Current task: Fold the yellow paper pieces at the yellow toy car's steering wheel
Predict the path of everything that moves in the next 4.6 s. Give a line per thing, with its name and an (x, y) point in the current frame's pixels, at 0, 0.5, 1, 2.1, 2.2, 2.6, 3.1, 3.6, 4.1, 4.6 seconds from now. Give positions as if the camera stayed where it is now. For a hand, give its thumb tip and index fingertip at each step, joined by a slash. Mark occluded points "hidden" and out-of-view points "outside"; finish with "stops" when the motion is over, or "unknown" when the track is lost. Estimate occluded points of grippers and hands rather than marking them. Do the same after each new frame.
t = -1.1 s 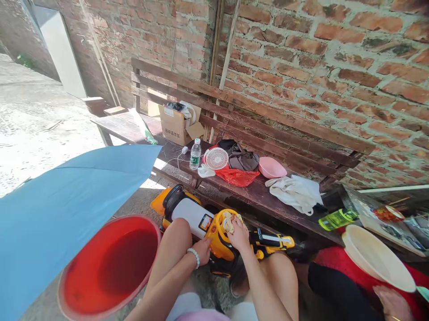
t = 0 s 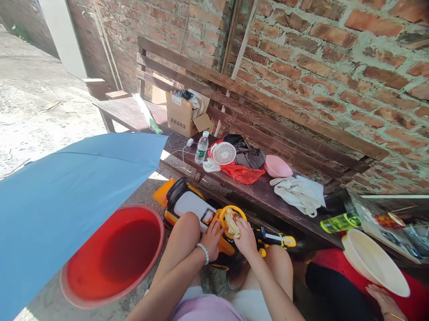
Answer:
crumpled pale yellow cloth: (232, 224) (227, 210) (225, 243) (235, 229) (234, 217) (227, 206) (234, 230) (242, 220) (222, 209) (228, 236)
left hand: (217, 250)/(223, 228) (217, 248)/(224, 227) (216, 251)/(221, 226) (213, 243)/(220, 224) (213, 244)/(220, 224) (214, 241)/(221, 224) (214, 239)/(223, 223) (212, 244)/(221, 225) (212, 247)/(224, 226) (211, 247)/(222, 227)
right hand: (236, 233)/(231, 223) (234, 215)/(230, 210) (225, 255)/(221, 248) (241, 236)/(235, 231) (240, 224)/(235, 220) (233, 214)/(228, 208) (236, 238)/(233, 233) (243, 227)/(240, 218) (225, 215)/(222, 211) (235, 250)/(226, 243)

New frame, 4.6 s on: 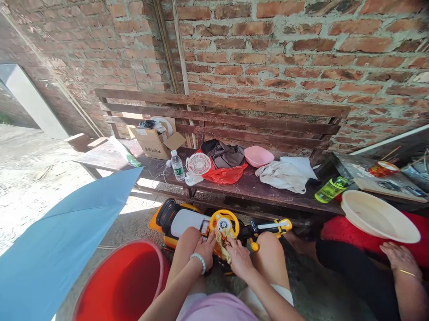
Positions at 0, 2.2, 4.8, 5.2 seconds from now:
crumpled pale yellow cloth: (225, 243) (223, 226) (214, 221) (214, 225)
left hand: (210, 260)/(218, 236) (217, 268)/(221, 235) (212, 263)/(219, 236) (213, 264)/(217, 239)
right hand: (233, 255)/(225, 251) (225, 234)/(223, 224) (216, 230)/(216, 222) (217, 235)/(216, 229)

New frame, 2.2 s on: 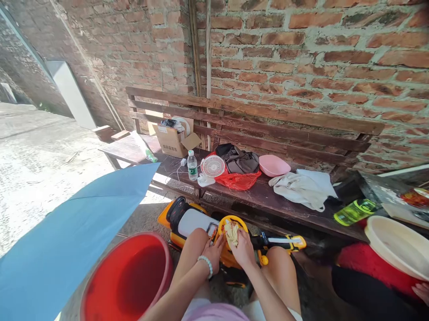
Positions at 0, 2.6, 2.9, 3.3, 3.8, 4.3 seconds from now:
crumpled pale yellow cloth: (232, 232) (222, 226) (222, 229) (227, 235) (221, 219) (241, 241)
right hand: (234, 240)/(231, 230) (224, 235)/(224, 226) (225, 240)/(224, 234) (232, 241)/(225, 234) (228, 222)/(225, 220) (241, 252)/(243, 252)

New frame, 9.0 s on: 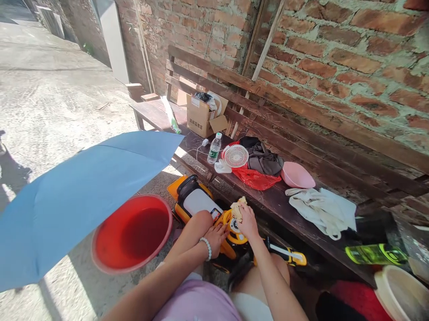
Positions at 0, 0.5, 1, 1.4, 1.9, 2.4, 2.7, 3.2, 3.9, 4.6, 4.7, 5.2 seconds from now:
crumpled pale yellow cloth: (238, 209) (238, 212) (247, 241) (233, 246) (259, 234) (267, 229) (274, 234) (279, 241) (271, 237) (276, 230) (280, 232) (270, 234)
left hand: (222, 250)/(229, 230) (223, 251)/(231, 229) (219, 247)/(229, 229) (216, 245)/(229, 229) (215, 243)/(226, 229) (213, 240)/(225, 229) stops
right hand: (238, 220)/(234, 209) (242, 218)/(240, 211) (241, 233)/(240, 234) (228, 238)/(229, 239) (263, 243)/(262, 234) (271, 234)/(269, 230) (280, 241)/(280, 236) (279, 246)/(277, 243) (248, 239)/(248, 239) (278, 232)/(276, 228) (280, 236)/(278, 230) (274, 239)/(273, 236)

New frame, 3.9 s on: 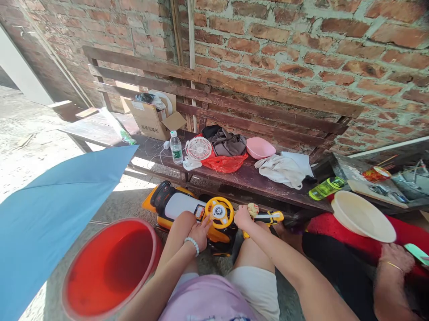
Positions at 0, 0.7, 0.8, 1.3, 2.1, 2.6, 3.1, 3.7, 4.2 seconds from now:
crumpled pale yellow cloth: (252, 210) (254, 203) (258, 203) (251, 208) (255, 213) (270, 211) (222, 194) (221, 201) (213, 231)
right hand: (234, 220)/(234, 221) (256, 203)/(255, 201) (258, 206)/(256, 202) (255, 211)/(254, 209) (258, 216)/(255, 212) (272, 214)/(270, 211) (224, 201)/(221, 194) (223, 206)/(224, 199) (207, 238)/(209, 223)

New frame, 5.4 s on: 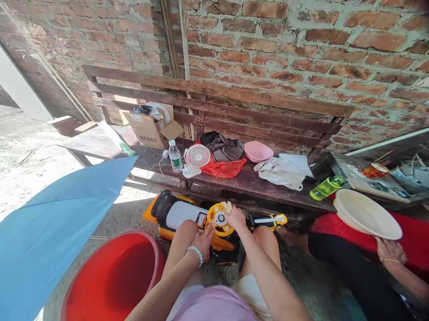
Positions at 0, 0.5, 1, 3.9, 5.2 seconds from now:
crumpled pale yellow cloth: (228, 208) (216, 243) (229, 217) (216, 243) (250, 217)
right hand: (227, 214)/(229, 209) (216, 235)/(216, 236) (226, 224)/(226, 215) (207, 241)/(208, 237) (249, 224)/(250, 213)

